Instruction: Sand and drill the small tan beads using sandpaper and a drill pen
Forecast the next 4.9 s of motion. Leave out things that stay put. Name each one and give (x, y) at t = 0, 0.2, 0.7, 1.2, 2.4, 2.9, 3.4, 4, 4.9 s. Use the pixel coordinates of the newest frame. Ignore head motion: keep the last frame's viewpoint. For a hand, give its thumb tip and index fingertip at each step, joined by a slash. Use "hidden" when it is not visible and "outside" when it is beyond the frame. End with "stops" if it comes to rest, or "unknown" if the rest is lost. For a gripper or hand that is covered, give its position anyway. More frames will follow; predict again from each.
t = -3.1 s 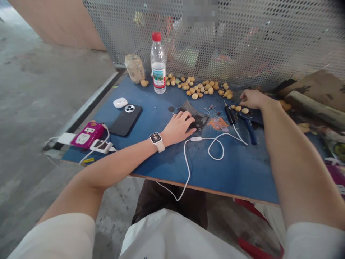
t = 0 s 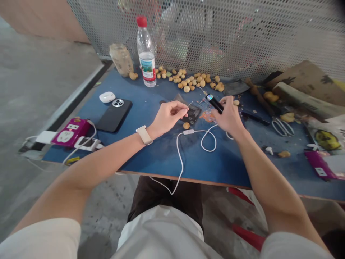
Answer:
black drill pen: (216, 104) (208, 105) (195, 120) (198, 128) (194, 128) (193, 134) stops
brass chuck with drill bit: (204, 91) (200, 88) (174, 100) (183, 103) (189, 104) (195, 111) stops
white power cable with switch: (189, 132) (188, 132) (187, 132) (190, 132) (188, 133) (179, 154) stops
left hand: (189, 110)/(187, 111) (192, 107)/(186, 109) (195, 112)/(191, 115) (197, 118)/(202, 116) (196, 115)/(194, 110) (202, 128)/(192, 119) (204, 129)/(190, 122) (203, 126)/(193, 121) (204, 127)/(188, 123)
right hand: (213, 110)/(216, 99) (203, 111)/(204, 103) (186, 126)/(193, 112) (206, 111)/(198, 115) (202, 115)/(201, 109) (200, 117)/(199, 116) (196, 121)/(199, 123) (194, 125)/(202, 124) (195, 124)/(200, 124)

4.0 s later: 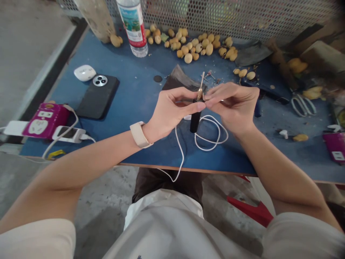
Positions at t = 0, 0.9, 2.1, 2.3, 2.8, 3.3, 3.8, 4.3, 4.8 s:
black drill pen: (196, 119) (194, 119) (194, 120) (194, 120) (197, 120) (196, 119) (195, 119) (189, 119) (189, 118)
left hand: (211, 107)/(197, 101) (211, 110)/(189, 104) (216, 110)/(190, 107) (217, 109)/(190, 106) (208, 107)/(196, 103) (211, 108)/(198, 101) (212, 109)/(200, 99) (215, 107)/(201, 98) (208, 105)/(197, 100)
right hand: (198, 107)/(208, 105) (199, 105)/(206, 105) (204, 106)/(203, 106) (204, 104)/(202, 108) (211, 100)/(202, 104) (200, 105)/(205, 103) (202, 105)/(207, 103) (206, 102)/(212, 92) (202, 98)/(207, 88)

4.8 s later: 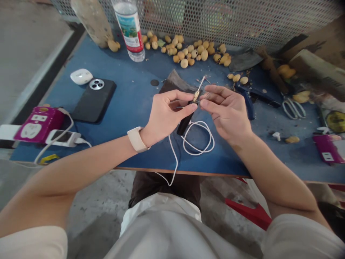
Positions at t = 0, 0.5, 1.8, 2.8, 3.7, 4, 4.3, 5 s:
right hand: (197, 102)/(202, 92) (197, 102)/(205, 94) (202, 100)/(198, 106) (196, 109)/(193, 108) (200, 101)/(195, 103) (198, 103)/(197, 101) (197, 104)/(195, 103) (199, 102)/(197, 105)

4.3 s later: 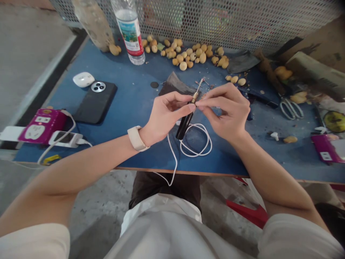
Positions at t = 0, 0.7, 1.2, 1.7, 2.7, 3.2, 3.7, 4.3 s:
black drill pen: (184, 124) (184, 124) (184, 124) (184, 125) (184, 124) (184, 125) (181, 120) (171, 118)
brass chuck with drill bit: (197, 92) (197, 92) (197, 92) (197, 92) (197, 92) (197, 93) (190, 88) (178, 90)
left hand: (200, 106)/(188, 103) (201, 108)/(190, 102) (201, 108)/(189, 103) (201, 108)/(190, 103) (203, 107)/(188, 103) (203, 108)/(188, 104) (193, 98)/(181, 99) (176, 97)/(169, 98)

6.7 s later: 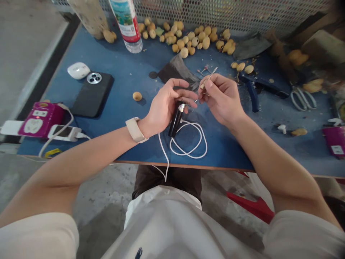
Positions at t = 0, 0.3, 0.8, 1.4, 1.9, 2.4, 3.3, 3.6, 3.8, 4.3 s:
black drill pen: (176, 121) (178, 124) (182, 110) (187, 118) (187, 122) (190, 116) (176, 105) hidden hidden hidden
brass chuck with drill bit: (206, 82) (213, 81) (215, 82) (228, 82) (223, 86) (222, 86) (198, 94) (195, 96) (197, 95) (200, 96)
left hand: (187, 88)/(184, 88) (194, 108)/(187, 88) (191, 114)/(189, 89) (204, 122)/(204, 98) (206, 127)/(200, 123) (207, 119)/(204, 113) (185, 104)/(185, 95) (191, 101)/(186, 102) (193, 98)/(188, 103) (198, 99)/(189, 108)
right hand: (202, 81)/(201, 91) (211, 83)/(200, 90) (214, 84)/(202, 88) (225, 85)/(220, 81) (219, 86)/(220, 86) (219, 89)/(222, 88) (195, 89)/(197, 97) (192, 95)/(196, 100) (195, 95)/(199, 100) (199, 94)/(200, 100)

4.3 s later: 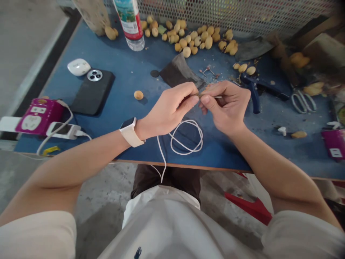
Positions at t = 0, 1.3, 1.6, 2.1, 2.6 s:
brass chuck with drill bit: (203, 96) (198, 102) (198, 101) (197, 104) (197, 105)
left hand: (202, 99)/(191, 108) (206, 99)/(184, 111) (200, 101)/(185, 108) (196, 105)/(186, 108) (195, 109)/(183, 110)
right hand: (202, 94)/(202, 100) (197, 107)/(195, 109) (197, 104)/(195, 113) (194, 106)/(197, 118) (194, 106)/(199, 122)

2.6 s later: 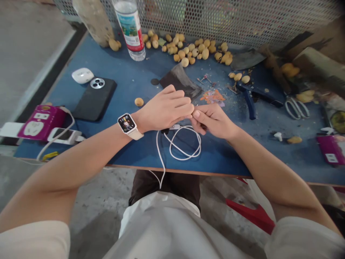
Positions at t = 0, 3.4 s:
left hand: (193, 115)/(181, 116) (177, 106)/(176, 97)
right hand: (191, 113)/(197, 128) (317, 80)/(330, 84)

